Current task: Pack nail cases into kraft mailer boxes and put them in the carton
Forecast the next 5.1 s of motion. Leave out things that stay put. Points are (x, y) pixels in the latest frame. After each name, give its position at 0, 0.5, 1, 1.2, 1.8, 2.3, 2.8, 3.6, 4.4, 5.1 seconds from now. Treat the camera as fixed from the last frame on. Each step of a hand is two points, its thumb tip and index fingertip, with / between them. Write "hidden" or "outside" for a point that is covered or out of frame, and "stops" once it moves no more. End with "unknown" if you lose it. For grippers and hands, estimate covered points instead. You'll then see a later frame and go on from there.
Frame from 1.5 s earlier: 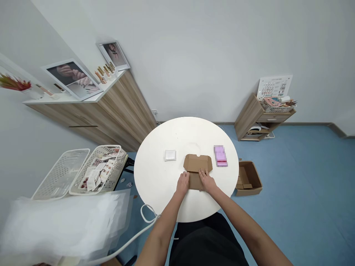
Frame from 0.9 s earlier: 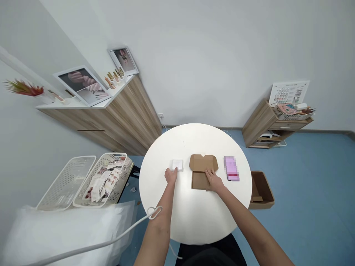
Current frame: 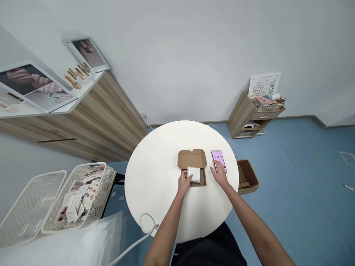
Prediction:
kraft mailer box: (192, 167) (192, 167) (193, 169) (194, 171) (197, 181) (197, 187) (196, 183) (194, 177) stops
left hand: (191, 174)/(189, 174) (190, 175)/(190, 173) (181, 161)/(179, 156) (182, 165)/(181, 159) (185, 188)/(187, 179) (188, 203)/(187, 188) (185, 195)/(185, 186) (183, 177)/(182, 178) (181, 175)/(183, 171) (182, 171)/(182, 168)
right hand: (212, 167)/(212, 160) (207, 162)/(208, 159) (203, 155)/(202, 156) (203, 160)/(204, 159) (214, 184)/(207, 176) (215, 199)/(208, 184) (212, 187)/(207, 176) (205, 175)/(203, 169) (207, 173)/(203, 164) (206, 169)/(202, 167)

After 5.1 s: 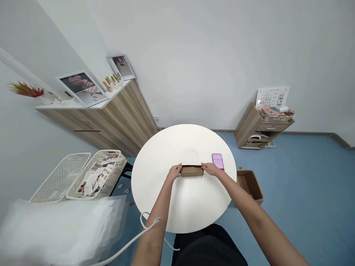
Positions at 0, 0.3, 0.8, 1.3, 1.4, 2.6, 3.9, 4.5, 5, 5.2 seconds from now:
kraft mailer box: (191, 171) (192, 171) (192, 172) (220, 187) (230, 190) (247, 187) (257, 187) hidden hidden hidden
left hand: (182, 166)/(182, 164) (181, 166)/(182, 165) (181, 181)/(183, 167) (209, 189)/(214, 181) (218, 191)/(222, 184) (244, 194)/(242, 191) (256, 189)/(256, 183) (229, 227)/(219, 213) (194, 256)/(192, 241) outside/(145, 259)
right hand: (203, 167)/(200, 165) (202, 168)/(199, 166) (203, 176)/(199, 165) (229, 194)/(227, 183) (241, 198)/(239, 184) (257, 188)/(252, 185) unknown

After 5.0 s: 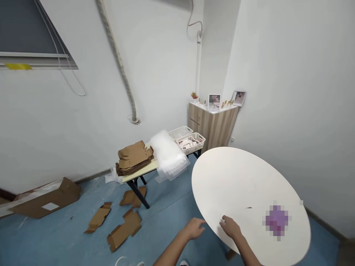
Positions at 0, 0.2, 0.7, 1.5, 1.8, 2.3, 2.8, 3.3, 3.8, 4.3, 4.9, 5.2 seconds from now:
clear plastic nail case: hidden hidden hidden hidden (173, 133) (173, 128) (188, 127) (224, 143) (236, 155) (220, 174) (211, 172) (211, 172)
left hand: (205, 230)/(209, 224) (181, 197)/(184, 193) (169, 156)/(171, 155) (172, 141)/(173, 137) (172, 141)/(172, 137) (172, 140)/(172, 136) (191, 136)/(190, 128) (223, 150)/(226, 145) (235, 159)/(237, 157) (213, 168)/(216, 172) (189, 149)/(191, 147) (183, 147)/(183, 143)
right hand: (222, 222)/(221, 220) (208, 198)/(209, 196) (186, 154)/(186, 154) (174, 134)/(176, 133) (173, 135)/(177, 135) (175, 131)/(176, 132) (190, 131)/(191, 132) (226, 149)/(227, 148) (235, 164)/(238, 159) (230, 179)/(226, 183) (213, 160)/(215, 160) (196, 144)/(198, 142)

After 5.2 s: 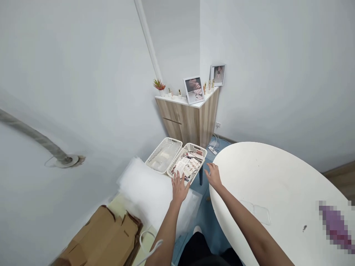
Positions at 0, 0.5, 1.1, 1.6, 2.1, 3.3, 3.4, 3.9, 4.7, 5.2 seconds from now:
clear plastic nail case: (257, 213) (257, 213) (257, 213) (257, 213) (254, 206) (256, 213) (258, 213) (257, 214) (261, 204) (265, 191)
card of press-on nails: hidden (189, 154) (187, 153) (207, 168) (244, 203) (254, 215) (256, 214) (256, 214) (261, 204) (264, 191)
left hand: (188, 181)/(184, 173) (191, 181)/(187, 170) (190, 177)/(183, 165) (206, 174)/(205, 163) (246, 210)/(244, 198) (249, 222)/(249, 207) (250, 221)/(250, 210) (247, 222)/(256, 213) (256, 237)/(247, 206) (259, 243)/(249, 207)
right hand: (206, 169)/(205, 164) (191, 156)/(190, 154) (190, 153)/(189, 154) (211, 166)/(211, 167) (269, 203)/(266, 203) (268, 207)/(262, 204) (265, 207)/(260, 205) (260, 225)/(253, 212) (262, 211)/(265, 205) (261, 191)/(267, 190)

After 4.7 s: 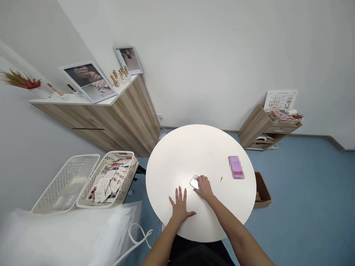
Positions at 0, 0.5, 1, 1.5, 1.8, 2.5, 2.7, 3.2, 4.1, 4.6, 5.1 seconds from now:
clear plastic nail case: (195, 182) (196, 169) (198, 172) (198, 172) (198, 172) (198, 172) (198, 172) (198, 172) (194, 168) (200, 167) (199, 181)
card of press-on nails: (195, 182) (196, 169) (198, 172) (198, 172) (198, 172) (198, 172) (198, 172) (198, 172) (194, 168) (200, 167) (199, 181)
thin white foam sheet: hidden hidden hidden (62, 259) (64, 257) outside (92, 251) (169, 204) (170, 189) (181, 179) (190, 187)
left hand: (195, 211)/(185, 189) (198, 214)/(188, 189) (170, 210)/(172, 204) outside outside outside/(86, 264) (126, 241)/(132, 235) (183, 199)/(185, 199) (183, 197)/(180, 186) (190, 186)/(186, 177) (194, 197)/(191, 186)
right hand: (195, 188)/(197, 181) (193, 171)/(198, 167) (162, 191)/(163, 184) (94, 265)/(89, 253) outside (108, 246)/(101, 248) (151, 221)/(142, 218) (201, 196)/(197, 185) (195, 173)/(197, 164) (203, 174)/(205, 162) (204, 188)/(198, 176)

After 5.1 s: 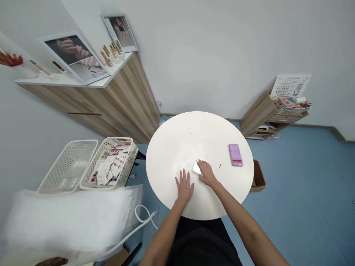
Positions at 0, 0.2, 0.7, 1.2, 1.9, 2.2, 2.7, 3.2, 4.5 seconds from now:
clear plastic nail case: (197, 168) (190, 179) (194, 198) (194, 198) (196, 201) (197, 199) (193, 203) (190, 187) (193, 183)
card of press-on nails: (197, 168) (190, 179) (194, 198) (194, 198) hidden hidden hidden hidden hidden
thin white foam sheet: (187, 171) (187, 171) (191, 179) (193, 185) (192, 183) (193, 181) (191, 184) (190, 175) (192, 175)
left hand: (192, 182)/(189, 172) (186, 197)/(187, 186) (182, 195)/(186, 194) (185, 203)/(189, 204) (188, 202)/(196, 192) (187, 196)/(194, 185) (187, 195)/(190, 187) (181, 181)/(184, 173) (188, 177)/(190, 171)
right hand: (202, 175)/(196, 163) (198, 182)/(189, 171) (198, 194)/(195, 185) (202, 205)/(200, 199) (204, 187)/(204, 188) (203, 190)/(199, 181) (199, 192)/(194, 188) (195, 180)/(194, 174) (196, 175)/(194, 173)

